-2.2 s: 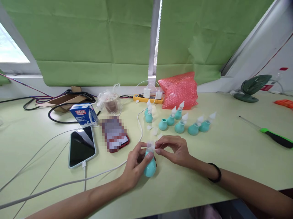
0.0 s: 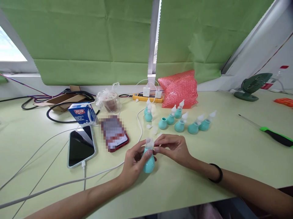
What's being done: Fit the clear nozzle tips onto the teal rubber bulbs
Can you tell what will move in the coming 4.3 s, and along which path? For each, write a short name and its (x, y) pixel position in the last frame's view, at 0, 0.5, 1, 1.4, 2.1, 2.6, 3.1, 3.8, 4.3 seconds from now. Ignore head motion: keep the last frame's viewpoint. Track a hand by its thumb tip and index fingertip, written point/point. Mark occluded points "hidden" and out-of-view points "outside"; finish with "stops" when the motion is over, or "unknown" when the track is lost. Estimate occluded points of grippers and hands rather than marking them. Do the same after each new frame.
teal rubber bulb: (148, 162) (148, 165) (148, 163) (147, 161) (148, 159) (143, 154) (151, 158) (154, 162) (147, 147)
clear plastic nozzle collar: (150, 144) (150, 147) (150, 145) (148, 143) (149, 141) (146, 139) (161, 150) (166, 139) (153, 137)
left hand: (152, 151)/(153, 145) (153, 155)/(155, 156) (154, 154)/(154, 148) (152, 149)/(150, 143) (149, 147)/(149, 141) (149, 146)/(148, 143) (160, 160)/(160, 154) (159, 164)/(163, 163) (151, 149)/(151, 141)
right hand: (157, 151)/(154, 146) (158, 151)/(156, 153) (158, 149)/(156, 151) (160, 143)/(159, 144) (159, 141)/(158, 142) (156, 140)/(154, 140) (156, 153)/(167, 158) (162, 133)/(172, 142) (154, 142)/(151, 132)

